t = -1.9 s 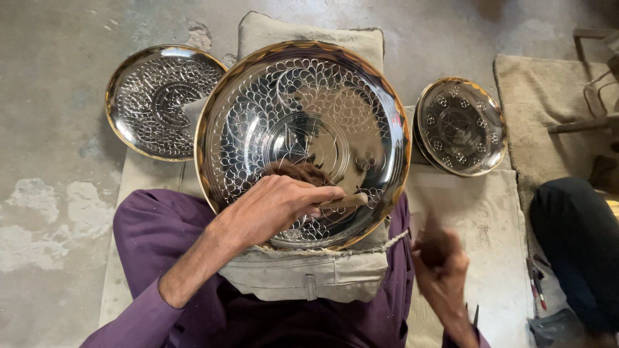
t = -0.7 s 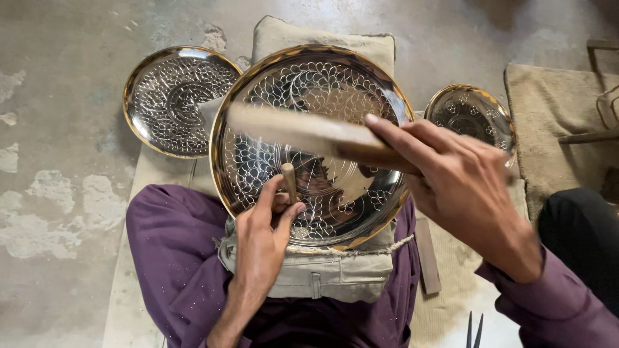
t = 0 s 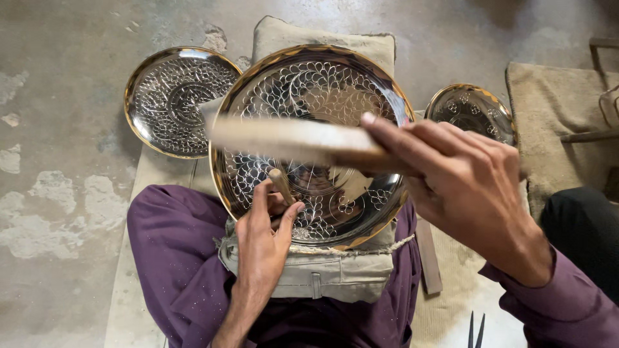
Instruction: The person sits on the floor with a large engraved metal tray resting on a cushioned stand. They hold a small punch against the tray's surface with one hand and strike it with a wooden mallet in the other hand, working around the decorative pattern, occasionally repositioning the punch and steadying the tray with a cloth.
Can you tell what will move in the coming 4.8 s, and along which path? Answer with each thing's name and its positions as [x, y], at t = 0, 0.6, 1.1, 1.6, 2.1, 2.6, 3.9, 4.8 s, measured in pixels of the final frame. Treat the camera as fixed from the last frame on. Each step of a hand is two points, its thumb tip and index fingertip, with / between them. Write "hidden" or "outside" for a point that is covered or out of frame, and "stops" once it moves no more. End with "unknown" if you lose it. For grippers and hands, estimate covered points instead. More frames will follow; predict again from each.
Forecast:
small metal punch: [281, 188] [302, 184] [334, 197] [296, 183] [296, 191] [288, 189] [330, 196] [290, 182]
long wooden mallet stick: [339, 145] [362, 144] [390, 197] [411, 198] [397, 174] [393, 167] [422, 225] [365, 147]
left hand: [298, 208]/[280, 184] [305, 207]/[301, 176] [317, 217]/[336, 186] [301, 207]/[297, 177] [298, 204]/[295, 179] [302, 209]/[287, 182] [308, 214]/[326, 186] [295, 209]/[288, 178]
right hand: [400, 161]/[370, 123] [411, 176]/[393, 127] [423, 237]/[426, 199] [430, 238]/[434, 194] [422, 180]/[405, 157] [417, 174]/[390, 144] [420, 268]/[437, 227] [420, 194]/[405, 144]

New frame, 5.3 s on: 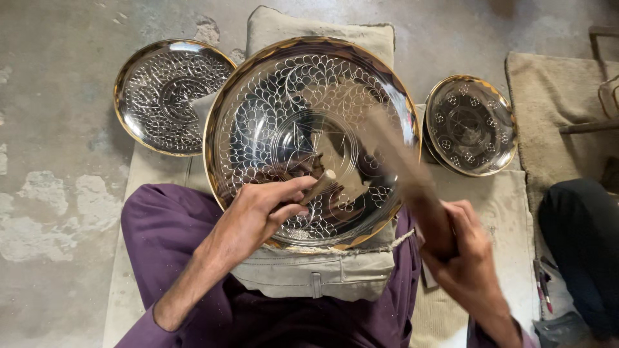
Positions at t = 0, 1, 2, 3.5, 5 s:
small metal punch: [318, 188] [333, 198] [286, 166] [274, 174] [275, 174]
long wooden mallet stick: [412, 184] [448, 222] [496, 215] [357, 144] [396, 159]
left hand: [306, 210]/[318, 176] [311, 216]/[331, 189] [288, 191]/[283, 158] [290, 188]/[274, 173] [286, 191]/[276, 175]
right hand: [424, 242]/[434, 199] [409, 279]/[429, 247] [428, 265]/[459, 235] [411, 157]/[381, 120] [412, 164]/[374, 138]

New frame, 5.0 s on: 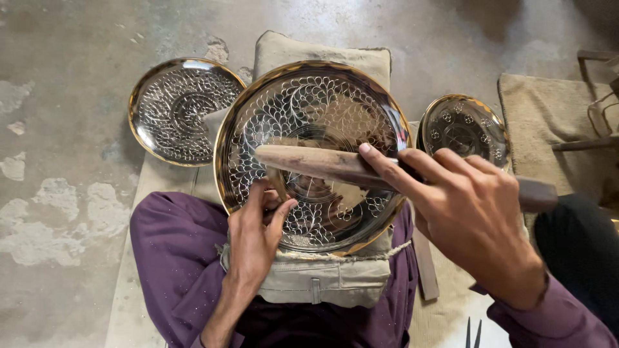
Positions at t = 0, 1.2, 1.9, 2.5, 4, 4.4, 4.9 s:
small metal punch: [278, 185] [189, 209] [321, 173] [345, 188] [345, 188] [343, 192] [337, 188]
long wooden mallet stick: [392, 172] [390, 184] [441, 202] [426, 179] [400, 196] [415, 181] [417, 171]
left hand: [288, 201]/[279, 186] [214, 226]/[174, 192] [317, 195]/[322, 156] [331, 206]/[348, 175] [328, 205]/[346, 176] [327, 207]/[345, 178] [323, 205]/[336, 177]
right hand: [407, 177]/[372, 152] [362, 227]/[373, 228] [368, 252]/[377, 247] [403, 231]/[422, 224] [406, 229]/[416, 221] [405, 228]/[419, 216] [404, 222]/[420, 209]

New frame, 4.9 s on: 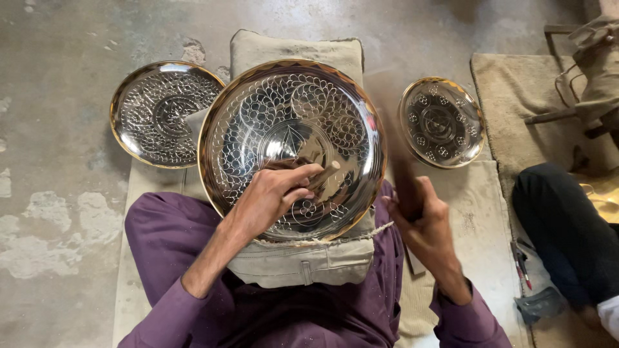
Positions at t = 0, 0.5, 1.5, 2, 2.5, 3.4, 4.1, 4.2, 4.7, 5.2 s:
small metal punch: [322, 177] [304, 170] [334, 193] [324, 177] [292, 166] [336, 190] [335, 188] [335, 188] [337, 196] [337, 212]
long wooden mallet stick: [397, 155] [379, 166] [381, 195] [395, 162] [348, 117] [380, 219] [388, 231] [394, 234] [412, 243] [399, 276]
left hand: [310, 194]/[321, 167] [299, 183]/[307, 156] [312, 202]/[338, 184] [307, 194]/[320, 166] [297, 186]/[291, 158] [316, 202]/[338, 179] [316, 201]/[336, 176] [314, 202]/[336, 177] [315, 205]/[340, 186] [314, 209]/[343, 203]
right hand: [388, 204]/[402, 190] [387, 217]/[400, 195] [392, 217]/[403, 208] [402, 196]/[408, 177] [396, 162]/[388, 134] [375, 267]/[400, 242] [369, 285]/[390, 255] [374, 280]/[393, 255] [374, 281]/[393, 262] [353, 301]/[376, 281]

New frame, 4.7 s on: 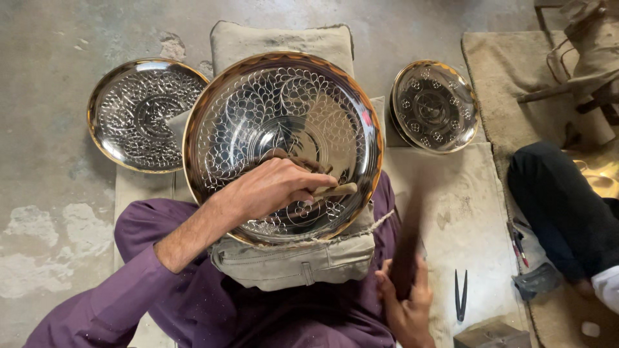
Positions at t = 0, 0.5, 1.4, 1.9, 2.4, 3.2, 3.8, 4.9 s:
small metal punch: [335, 191] [335, 207] [332, 208] [327, 190] [314, 175] [277, 170] [286, 171] [323, 181]
long wooden mallet stick: [412, 232] [401, 265] [368, 251] [435, 206] [407, 162] [317, 120] [335, 154] [381, 194]
left hand: [313, 201]/[337, 180] [311, 206]/[340, 198] [307, 206]/[339, 199] [306, 200]/[330, 176] [298, 192]/[310, 162] [284, 185]/[278, 159] [292, 185]/[284, 159] [307, 200]/[323, 171]
right hand: [377, 273]/[394, 252] [356, 294]/[378, 272] [352, 291]/[372, 271] [392, 265]/[428, 237] [394, 221]/[415, 181] [387, 165]/[362, 125] [409, 179]/[381, 136] [391, 251]/[413, 215]

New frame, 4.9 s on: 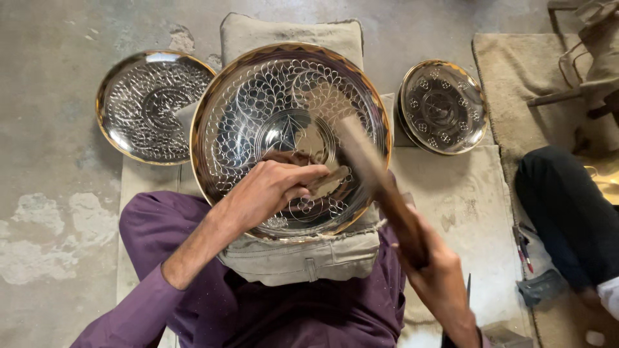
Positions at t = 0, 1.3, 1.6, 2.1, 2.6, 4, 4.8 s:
small metal punch: [328, 178] [334, 193] [335, 198] [332, 211] [322, 183] [285, 166] [292, 168]
long wooden mallet stick: [385, 193] [402, 236] [413, 241] [369, 237] [368, 218] [337, 138] [333, 142]
left hand: [311, 196]/[328, 168] [312, 205]/[338, 181] [310, 209]/[337, 187] [305, 203]/[340, 199] [306, 199]/[327, 174] [288, 186]/[281, 157] [296, 186]/[290, 157]
right hand: [393, 251]/[417, 215] [381, 283]/[415, 260] [369, 293]/[401, 270] [359, 294]/[391, 275] [375, 279]/[402, 249] [399, 165]/[384, 124] [400, 177]/[382, 128]

